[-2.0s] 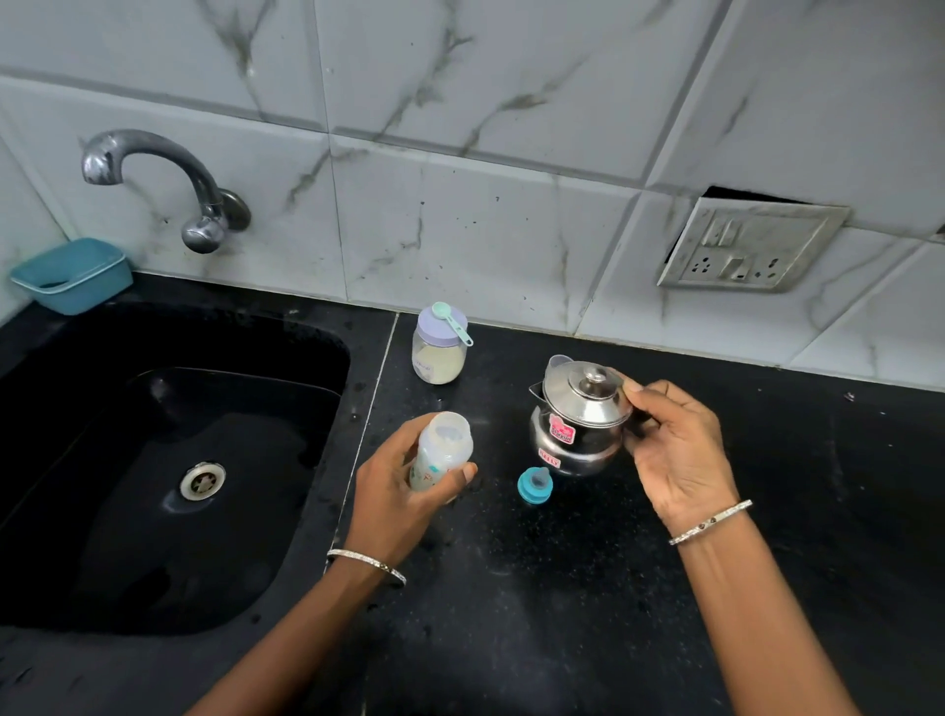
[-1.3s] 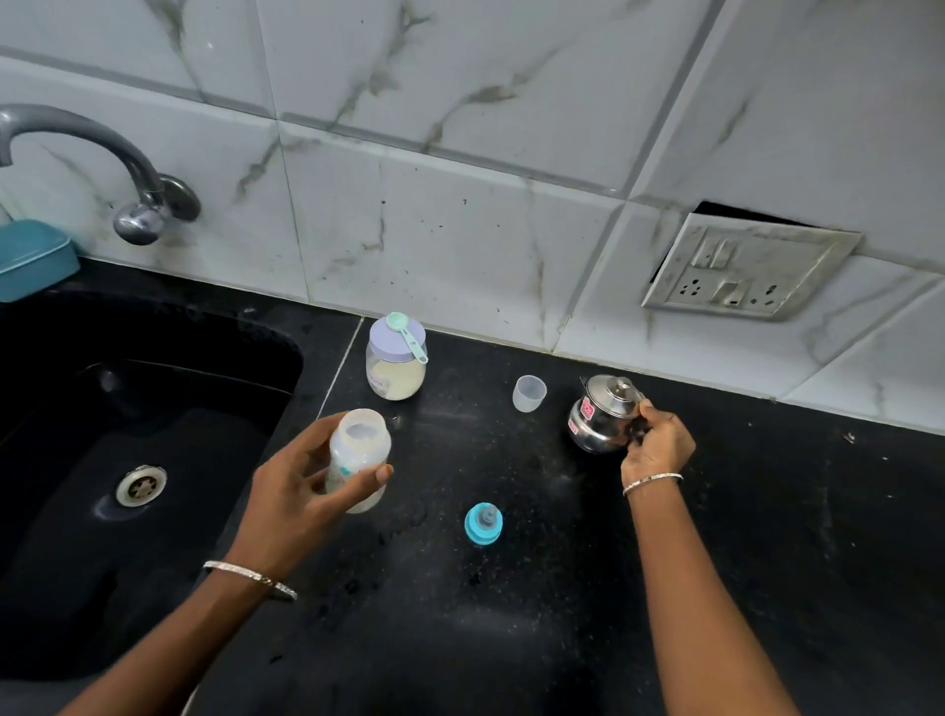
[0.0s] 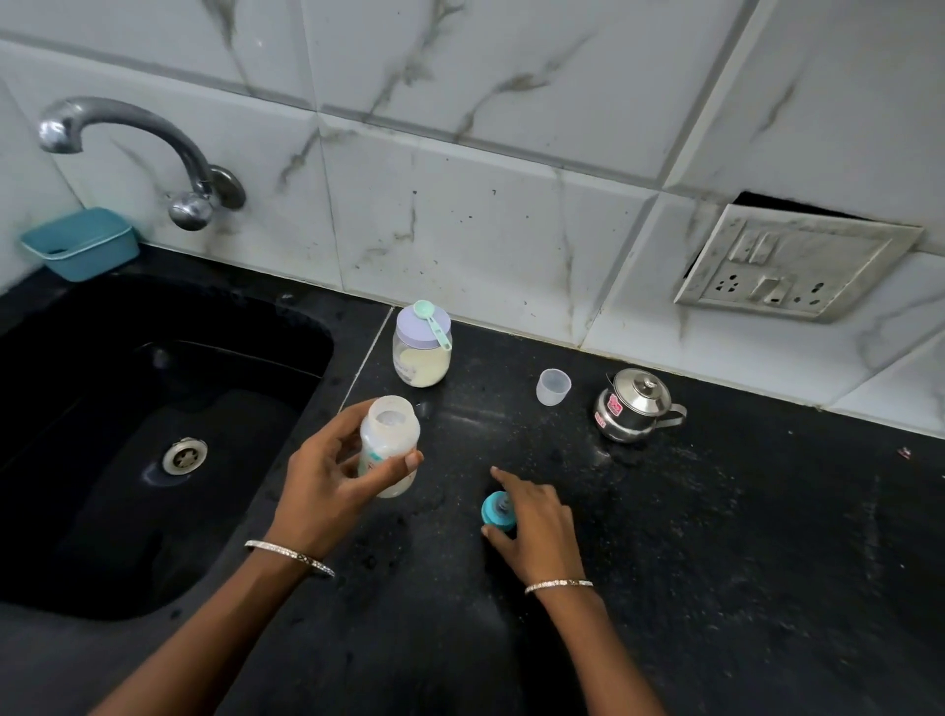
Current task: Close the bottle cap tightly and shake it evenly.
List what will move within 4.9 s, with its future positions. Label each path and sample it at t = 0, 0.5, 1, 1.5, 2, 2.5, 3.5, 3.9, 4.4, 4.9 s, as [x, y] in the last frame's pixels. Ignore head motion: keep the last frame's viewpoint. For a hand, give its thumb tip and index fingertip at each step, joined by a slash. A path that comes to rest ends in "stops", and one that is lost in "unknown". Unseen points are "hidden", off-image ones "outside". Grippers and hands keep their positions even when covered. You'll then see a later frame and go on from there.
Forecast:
clear patterned baby bottle: [388, 446] [385, 490] [379, 514] [375, 488] [371, 486] [372, 484] [388, 503] [381, 487] [362, 468] [340, 450]
blue screw ring with nipple: [498, 509] [439, 455] [412, 476] [417, 448] [408, 439] [403, 440] [430, 455] [429, 449] [386, 424] [356, 400]
left hand: [416, 463]/[400, 409] [426, 516]/[402, 450] [438, 533]/[416, 454] [419, 509]/[415, 434] [405, 501]/[416, 440] [409, 502]/[412, 431] [419, 519]/[432, 455] [429, 502]/[422, 433] [398, 481]/[387, 416] [369, 450]/[355, 389]
right hand: [480, 525]/[494, 465] [436, 495]/[412, 424] [367, 501]/[427, 464] [431, 483]/[408, 414] [398, 478]/[394, 416] [365, 484]/[400, 389] [403, 491]/[412, 433] [390, 461]/[424, 420] [441, 461]/[460, 429] [556, 406]/[539, 355]

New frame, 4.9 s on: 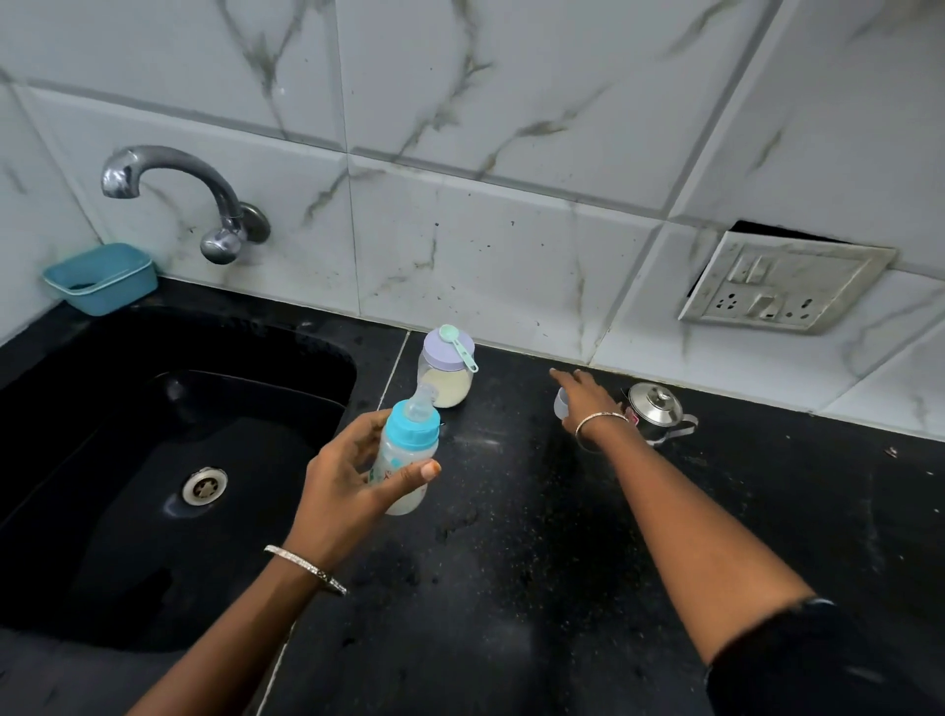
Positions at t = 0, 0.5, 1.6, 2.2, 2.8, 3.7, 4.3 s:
clear patterned baby bottle: [402, 469] [410, 477] [398, 509] [407, 521] [416, 525] [488, 522] [545, 481]
blue screw ring with nipple: [413, 422] [424, 429] [434, 468] [453, 483] [464, 471] [533, 463] [612, 455]
clear plastic bottle cap: [563, 403] [525, 386] [430, 462] [456, 480] [460, 473] [537, 455] [633, 456]
left hand: [431, 469]/[409, 411] [440, 476]/[420, 418] [446, 513]/[430, 439] [464, 533]/[442, 471] [452, 494]/[444, 469] [400, 463]/[415, 482] [423, 527]/[408, 483]
right hand: [574, 421]/[554, 372] [522, 368]/[517, 360] [441, 461]/[467, 403] [471, 480]/[489, 435] [449, 494]/[497, 423] [476, 509]/[545, 411] [535, 471]/[618, 417]

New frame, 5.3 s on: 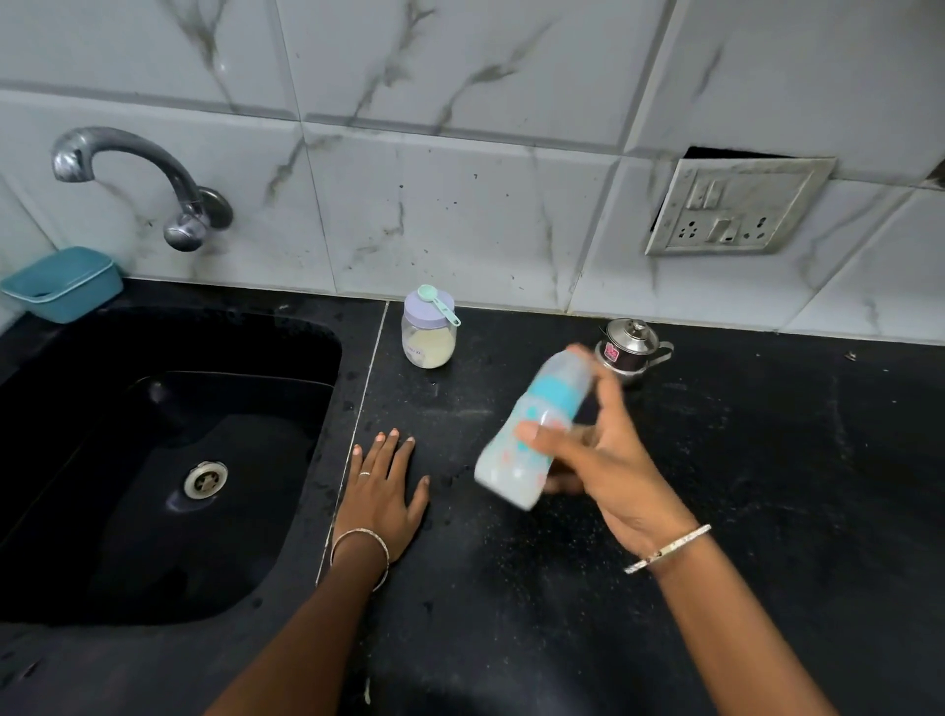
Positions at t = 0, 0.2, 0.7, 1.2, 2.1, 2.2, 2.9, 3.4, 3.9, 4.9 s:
clear patterned baby bottle: [521, 455] [559, 399] [530, 477] [553, 420] [561, 401] [535, 448] [538, 453] [544, 421] [524, 455] [555, 386]
blue screw ring with nipple: [554, 394] [614, 372] [545, 413] [613, 383] [621, 373] [569, 386] [567, 391] [594, 372] [556, 397] [621, 352]
clear plastic bottle cap: [567, 373] [636, 364] [550, 389] [635, 371] [644, 363] [581, 367] [578, 370] [615, 354] [570, 375] [650, 339]
right hand: [513, 434]/[559, 353] [572, 387]/[612, 343] [517, 454]/[568, 348] [545, 413]/[628, 337] [564, 385]/[627, 336] [534, 417]/[581, 340] [531, 425]/[578, 336] [541, 406]/[599, 335] [513, 429]/[569, 335] [559, 365]/[634, 300]

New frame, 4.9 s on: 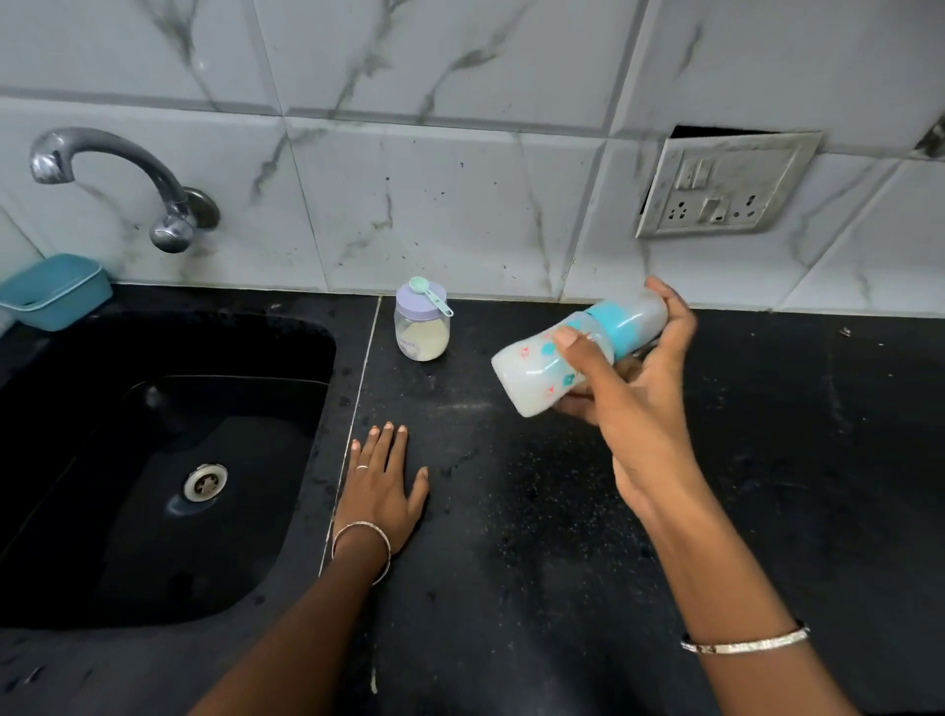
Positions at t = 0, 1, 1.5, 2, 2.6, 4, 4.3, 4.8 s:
clear patterned baby bottle: [548, 366] [537, 421] [559, 389] [551, 429] [552, 419] [535, 446] [531, 448] [527, 423]
blue screw ring with nipple: [613, 329] [577, 362] [616, 349] [583, 369] [597, 367] [577, 388] [570, 388] [584, 384]
clear plastic bottle cap: [641, 314] [592, 340] [640, 332] [596, 349] [614, 350] [594, 366] [584, 366] [606, 370]
right hand: [551, 344]/[624, 277] [541, 380]/[585, 314] [571, 363]/[620, 313] [556, 383]/[596, 319] [558, 384]/[600, 322] [541, 410]/[591, 340] [544, 405]/[582, 338] [542, 399]/[586, 354]

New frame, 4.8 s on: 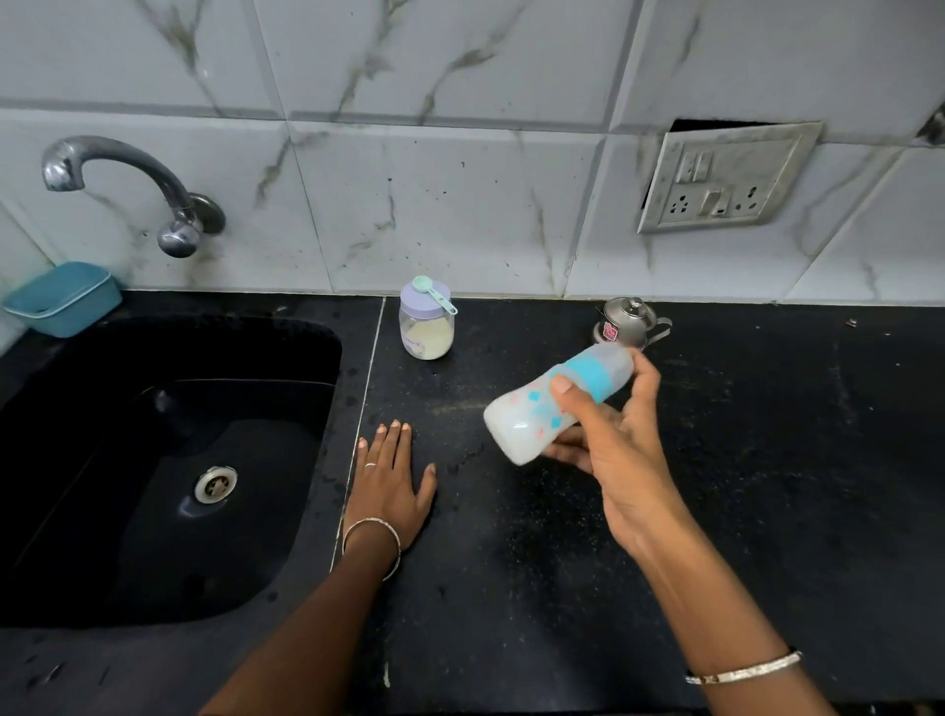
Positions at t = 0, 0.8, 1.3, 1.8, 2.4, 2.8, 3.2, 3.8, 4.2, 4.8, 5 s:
clear patterned baby bottle: [533, 416] [537, 426] [528, 460] [541, 443] [536, 437] [536, 457] [543, 424] [563, 422] [547, 446] [565, 432] [561, 440]
blue screw ring with nipple: [589, 376] [586, 385] [551, 397] [577, 383] [581, 381] [566, 399] [592, 383] [614, 381] [590, 396] [611, 386] [602, 393]
clear plastic bottle cap: [610, 362] [603, 368] [559, 372] [592, 362] [598, 362] [577, 378] [613, 368] [635, 368] [608, 377] [630, 371] [616, 376]
right hand: [547, 392]/[590, 347] [546, 397]/[600, 337] [526, 416]/[575, 334] [545, 402]/[577, 338] [545, 406]/[581, 340] [537, 411]/[574, 349] [556, 396]/[589, 355] [581, 392]/[613, 351] [559, 409]/[590, 361] [579, 396]/[615, 345] [572, 396]/[602, 350]

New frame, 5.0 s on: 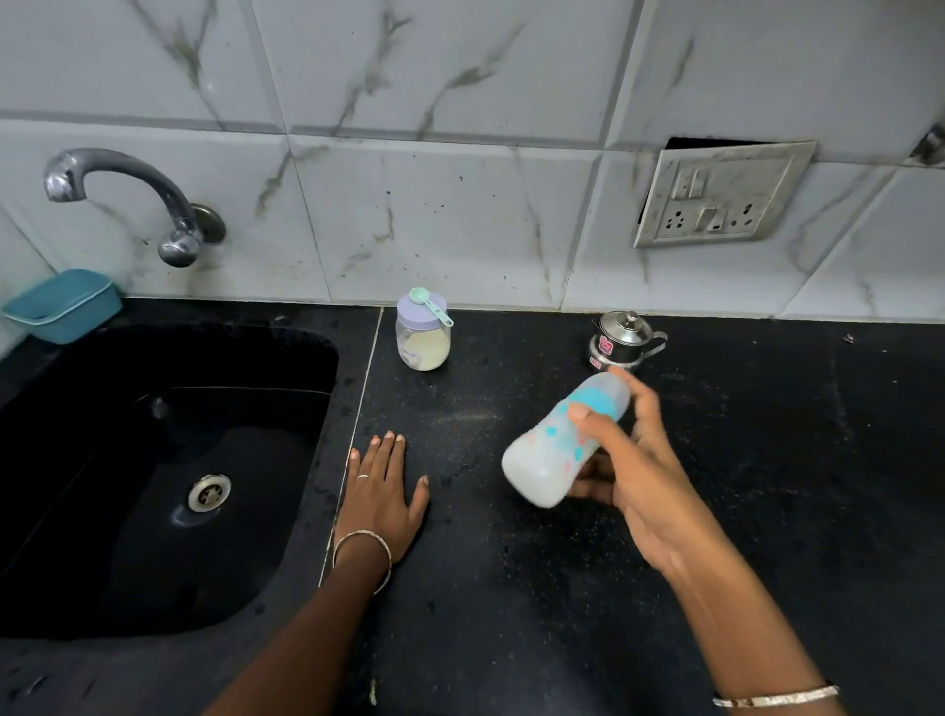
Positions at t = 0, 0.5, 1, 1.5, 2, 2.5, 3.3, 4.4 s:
clear patterned baby bottle: [551, 455] [530, 479] [533, 429] [523, 465] [533, 447] [537, 462] [540, 467] [543, 480]
blue screw ring with nipple: [592, 407] [552, 417] [580, 388] [546, 406] [571, 397] [570, 408] [573, 412] [568, 420]
clear plastic bottle cap: [607, 391] [561, 395] [598, 373] [556, 386] [586, 379] [584, 388] [585, 393] [577, 401]
right hand: [563, 410]/[593, 365] [529, 428]/[554, 369] [546, 397]/[579, 354] [523, 416]/[553, 359] [537, 410]/[575, 352] [547, 420]/[577, 364] [548, 428]/[578, 373] [551, 428]/[577, 377]

